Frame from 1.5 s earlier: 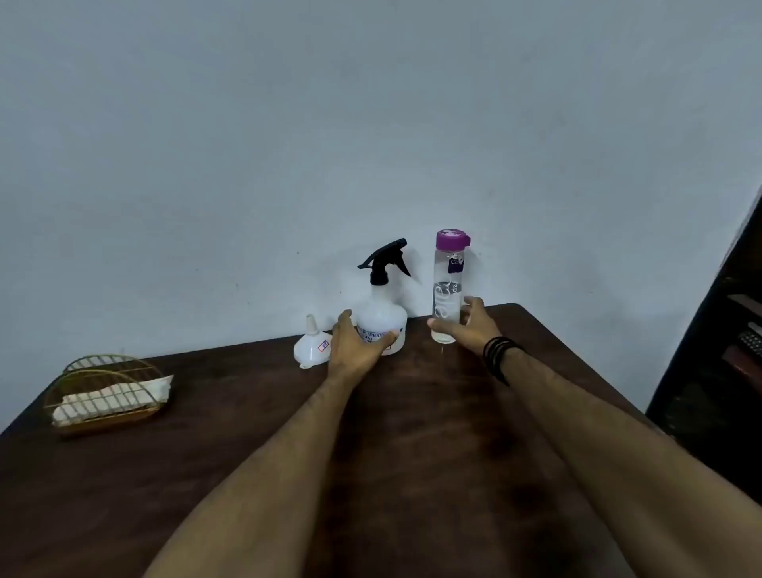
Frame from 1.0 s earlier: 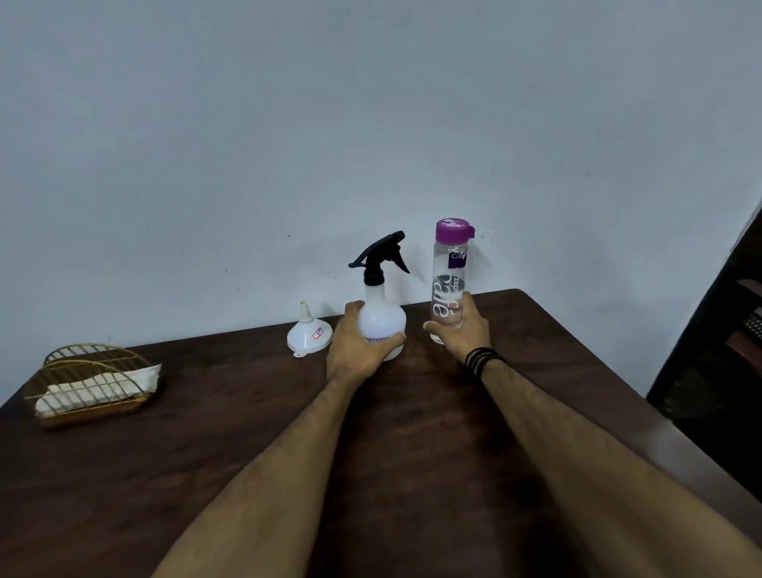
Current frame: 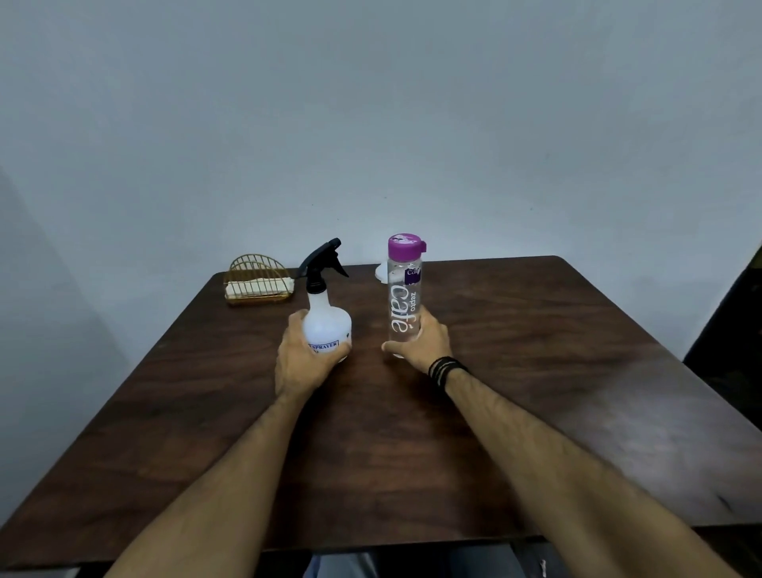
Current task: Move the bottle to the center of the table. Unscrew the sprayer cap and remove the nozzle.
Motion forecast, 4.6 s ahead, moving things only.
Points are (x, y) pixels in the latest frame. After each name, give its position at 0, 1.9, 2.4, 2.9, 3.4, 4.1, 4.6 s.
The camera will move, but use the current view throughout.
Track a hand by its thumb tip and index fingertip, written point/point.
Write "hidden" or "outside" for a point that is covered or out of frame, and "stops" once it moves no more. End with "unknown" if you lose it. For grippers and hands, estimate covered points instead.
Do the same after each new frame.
white spray bottle body: (326, 328) (323, 322) (323, 322) (323, 322) (323, 322) (327, 345) (331, 342)
black spray nozzle with tube: (320, 261) (318, 254) (318, 254) (318, 254) (318, 254) (325, 276) (317, 271)
white plastic funnel: (382, 272) hidden (433, 315) (461, 342) (469, 343) stops
left hand: (351, 344)/(310, 313) (347, 341)/(296, 314) (348, 344)/(296, 318) (345, 341)/(296, 314) (335, 294)/(304, 277) (321, 291)/(330, 291) (343, 294)/(318, 290)
right hand: (383, 347)/(401, 318) (394, 277)/(401, 273) (423, 331)/(436, 306) (451, 347)/(470, 334) (370, 360)/(373, 343) (314, 372)/(334, 313) (319, 369)/(336, 313)

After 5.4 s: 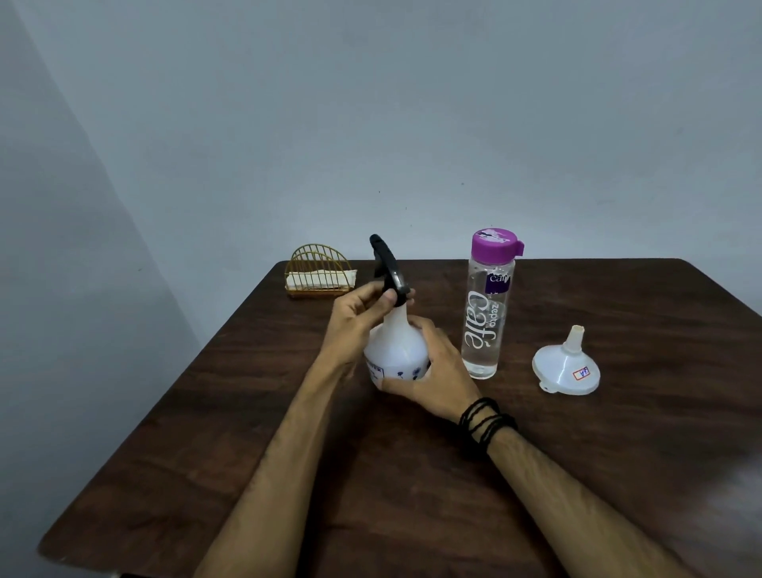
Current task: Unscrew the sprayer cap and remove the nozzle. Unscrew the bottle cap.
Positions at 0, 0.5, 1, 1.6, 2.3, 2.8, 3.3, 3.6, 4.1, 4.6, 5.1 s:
white spray bottle body: (396, 353) (394, 349) (395, 349) (396, 352) (418, 358) stops
black spray nozzle with tube: (389, 271) (301, 206) (268, 284) (325, 359) stops
left hand: (395, 294)/(400, 288) (320, 224)/(317, 235) (290, 285)/(274, 300) (341, 361)/(311, 351) (504, 244)/(469, 209) (520, 247)/(478, 216) (531, 238)/(475, 215) (535, 240)/(473, 213) (499, 247)/(458, 210) (497, 254)/(473, 209) (508, 258)/(489, 219)
right hand: (378, 384)/(405, 317) (379, 384)/(405, 317) (379, 385)/(404, 318) (380, 386)/(404, 319) (472, 307)/(528, 285) (460, 318)/(488, 293) stops

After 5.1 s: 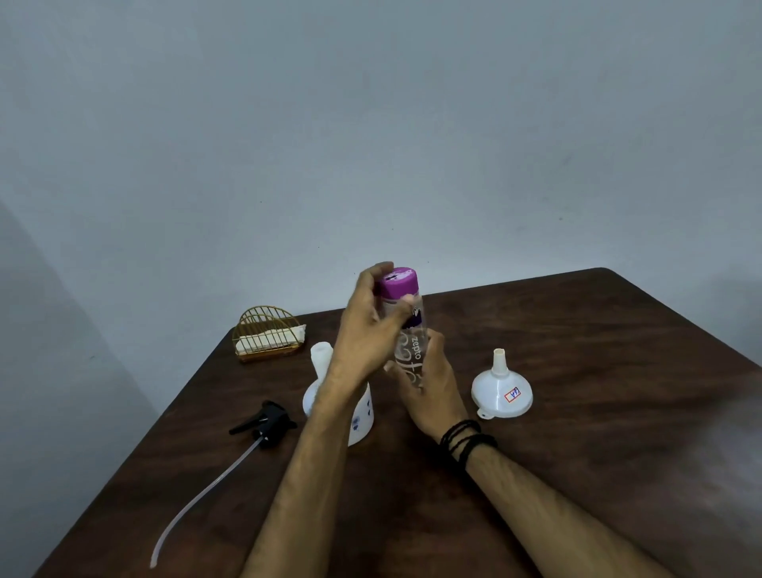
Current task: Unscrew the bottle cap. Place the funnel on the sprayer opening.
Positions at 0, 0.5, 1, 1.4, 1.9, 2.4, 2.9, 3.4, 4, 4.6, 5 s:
white spray bottle body: (360, 411) (360, 411) (360, 411) (360, 411) (360, 411) (348, 401) (349, 401) (347, 401) (347, 399) (346, 402) (340, 403)
purple bottle cap: (399, 282) (398, 282) (301, 316) (286, 466) (284, 469) stops
white plastic funnel: (501, 390) (501, 390) (501, 390) (501, 390) (498, 400) (495, 412) (435, 430) (345, 310) (321, 315) (317, 323) (317, 323)
left hand: (411, 298)/(391, 265) (409, 293)/(389, 255) (326, 307)/(298, 289) (311, 463)/(274, 439) (338, 417)/(292, 392) (355, 373)/(338, 379) (355, 373)/(339, 381) (350, 376)/(335, 376) (349, 380)/(337, 375) (347, 384)/(334, 374) (346, 365)/(316, 346)
right hand: (386, 359)/(413, 331) (386, 361)/(414, 331) (387, 362)/(415, 335) (383, 371)/(422, 330) (462, 337)/(486, 320) (494, 380)/(497, 379) (447, 466)/(439, 414) (336, 347)/(363, 301) (320, 346)/(333, 305) (302, 365)/(344, 291) (370, 338)/(426, 294)

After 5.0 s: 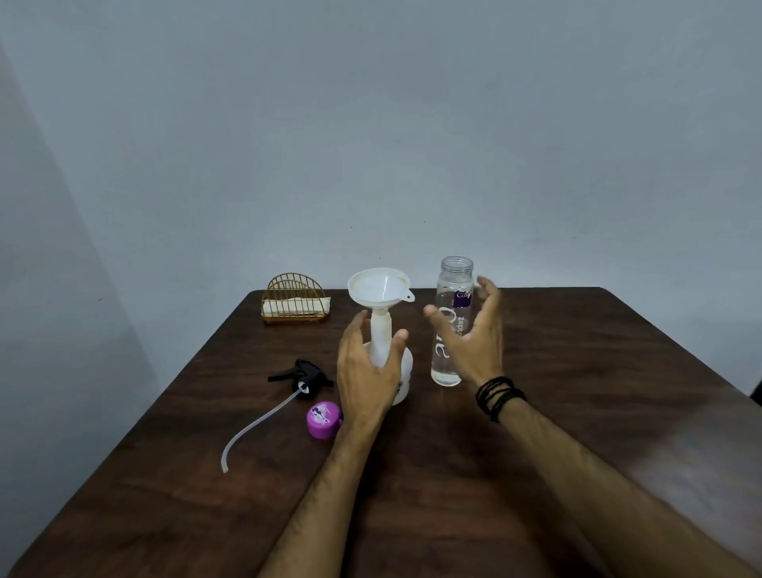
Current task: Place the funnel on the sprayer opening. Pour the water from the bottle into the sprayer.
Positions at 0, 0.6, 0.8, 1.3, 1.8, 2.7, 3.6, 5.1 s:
white spray bottle body: (387, 364) (405, 363) (417, 364) (425, 361) (422, 362) (424, 361) stops
clear water bottle: (451, 324) (452, 323) (461, 324) (466, 322) (469, 298) (480, 256) (483, 246) (491, 245)
white plastic funnel: (380, 290) (387, 287) (406, 284) (406, 283) (405, 285) (411, 285) stops
left hand: (402, 330)/(368, 311) (397, 305)/(391, 301) (405, 301)/(400, 295) (412, 303)/(413, 303) (407, 306)/(410, 303) (412, 307)/(414, 308) stops
right hand: (427, 309)/(475, 280) (430, 333)/(455, 309) (436, 331)/(463, 310) (442, 331)/(468, 304) (448, 317)/(473, 283) (478, 280)/(474, 238) (492, 266)/(468, 230) (502, 264)/(477, 228)

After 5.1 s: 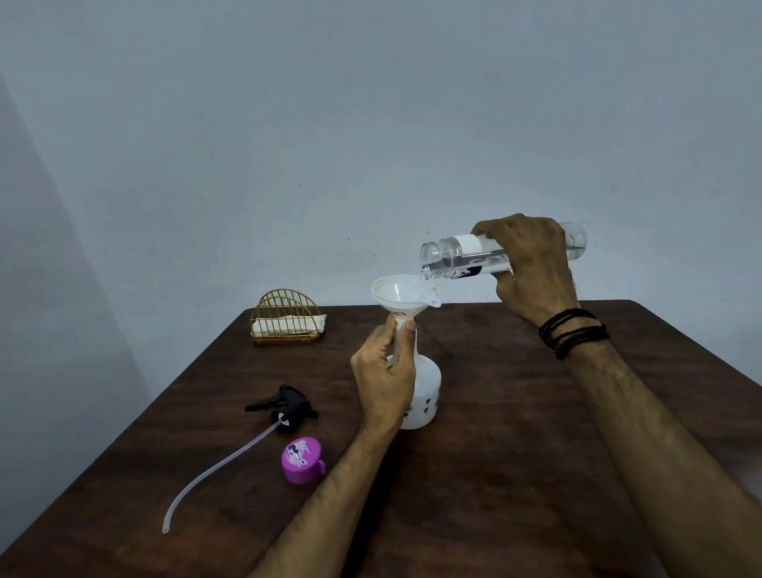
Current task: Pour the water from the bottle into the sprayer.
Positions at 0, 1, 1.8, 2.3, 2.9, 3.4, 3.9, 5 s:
clear water bottle: (495, 253) (500, 249) (502, 246) (503, 245) (504, 239) (506, 234) (508, 229) (515, 307)
right hand: (510, 274)/(478, 233) (519, 271)/(484, 231) (521, 264)/(485, 227) (522, 260)/(487, 225) (525, 254)/(488, 220) (528, 246)/(484, 215) (532, 243)/(484, 210) (485, 328)/(506, 292)

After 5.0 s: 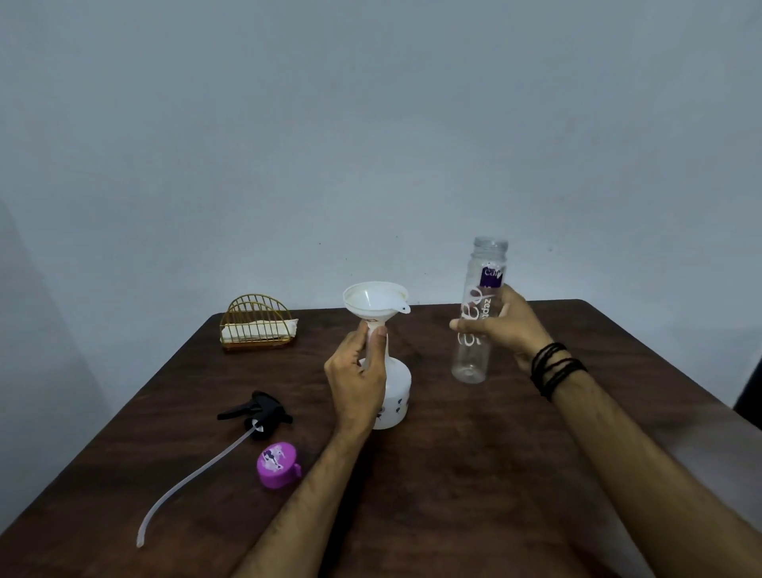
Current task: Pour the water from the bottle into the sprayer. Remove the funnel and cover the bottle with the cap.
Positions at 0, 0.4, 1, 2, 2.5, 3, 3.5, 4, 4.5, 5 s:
clear water bottle: (479, 311) (477, 337) (481, 336) stops
purple bottle cap: (279, 465) (279, 465) (279, 465) (279, 465) (279, 465) (273, 475) (310, 414) (458, 265) (500, 268) (507, 267)
white plastic funnel: (375, 301) (373, 302) (375, 302) (370, 276) (484, 425) (485, 446) stops
left hand: (378, 328)/(382, 328) (378, 330)/(383, 327) (379, 343)/(373, 325) (392, 371)/(369, 347) (392, 371)/(370, 345) (314, 472)/(301, 418) (321, 431)/(317, 396) (468, 273)/(446, 260) (505, 284)/(486, 266) (513, 291)/(514, 260)
right hand: (452, 331)/(470, 297) (446, 360)/(470, 311) (430, 325)/(495, 286) (375, 292)/(383, 254) (473, 405)/(493, 403) (437, 410)/(456, 380) (394, 393)/(406, 367) (466, 321)/(517, 280) (463, 320)/(485, 295) (466, 320)/(483, 296)

